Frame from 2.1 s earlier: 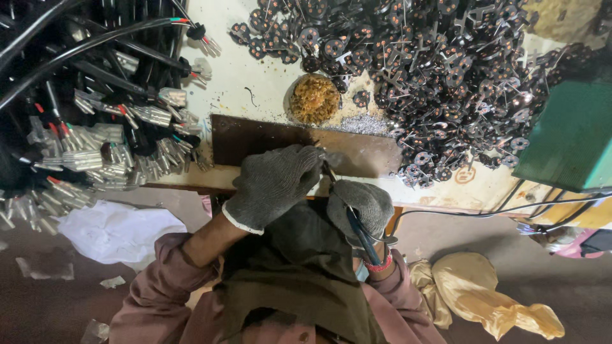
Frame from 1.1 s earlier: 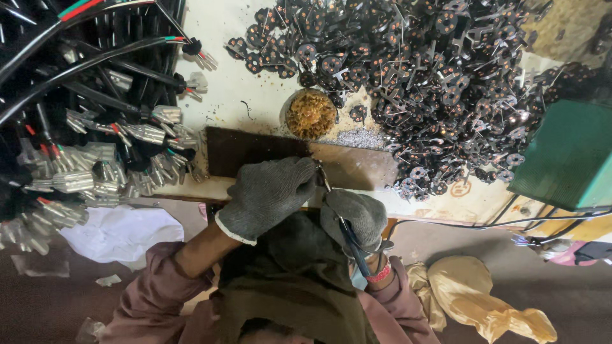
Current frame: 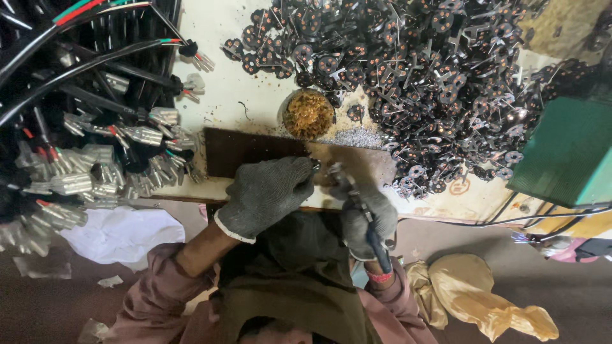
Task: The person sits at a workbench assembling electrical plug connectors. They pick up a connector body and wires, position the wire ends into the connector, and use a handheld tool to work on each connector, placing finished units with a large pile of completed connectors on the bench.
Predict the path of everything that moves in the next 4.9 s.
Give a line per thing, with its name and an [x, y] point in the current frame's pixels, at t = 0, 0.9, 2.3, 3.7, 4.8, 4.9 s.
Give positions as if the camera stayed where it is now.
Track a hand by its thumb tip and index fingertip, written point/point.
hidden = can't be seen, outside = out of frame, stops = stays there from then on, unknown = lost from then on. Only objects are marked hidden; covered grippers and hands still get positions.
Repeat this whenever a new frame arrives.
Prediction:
blue-handled soldering iron: [369, 225] [354, 220] [362, 215] [340, 209] stops
left hand: [309, 182]/[308, 172] [308, 184]/[301, 181] [298, 191]/[301, 185] [300, 193]/[299, 185] [295, 191]/[303, 176] [296, 187]/[304, 171]
right hand: [353, 210]/[359, 193] [338, 192]/[348, 184] [317, 192]/[340, 180] [316, 185]/[326, 170] [311, 185]/[320, 170] [317, 179]/[325, 167]

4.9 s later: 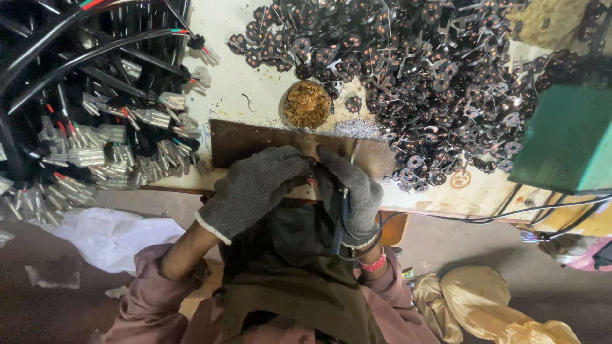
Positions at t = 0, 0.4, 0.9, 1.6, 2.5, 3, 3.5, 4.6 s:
blue-handled soldering iron: [344, 203] [341, 203] [345, 200] [345, 225] [353, 224] [344, 228] [348, 222] [354, 225]
left hand: [299, 181]/[306, 165] [307, 171]/[304, 165] [306, 174]/[304, 160] [308, 180]/[306, 168] [310, 173]/[308, 163] [311, 179]/[308, 167] stops
right hand: [319, 175]/[326, 161] [315, 178]/[327, 159] [325, 176]/[332, 159] [326, 201]/[332, 199] [330, 209]/[339, 197] [328, 206]/[334, 200] [328, 202]/[336, 195] [344, 205]/[350, 192]

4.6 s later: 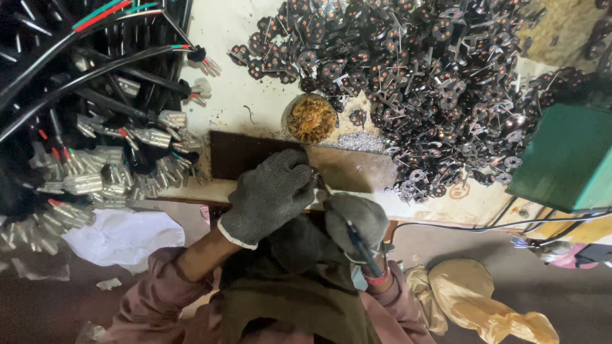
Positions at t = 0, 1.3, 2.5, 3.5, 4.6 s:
blue-handled soldering iron: [353, 232] [348, 215] [394, 244] [382, 206] [370, 205]
round black connector disc: [315, 174] [298, 166] [315, 177] hidden hidden
round black connector disc: [358, 118] [358, 118] [358, 118] [354, 156] hidden
left hand: [311, 186]/[306, 179] [295, 175]/[294, 169] [308, 183]/[308, 175] [334, 130]/[341, 107] [26, 189]/outside
right hand: [343, 211]/[349, 198] [343, 182]/[344, 173] [375, 200]/[390, 198] [370, 176]/[383, 175] [357, 172]/[363, 167]

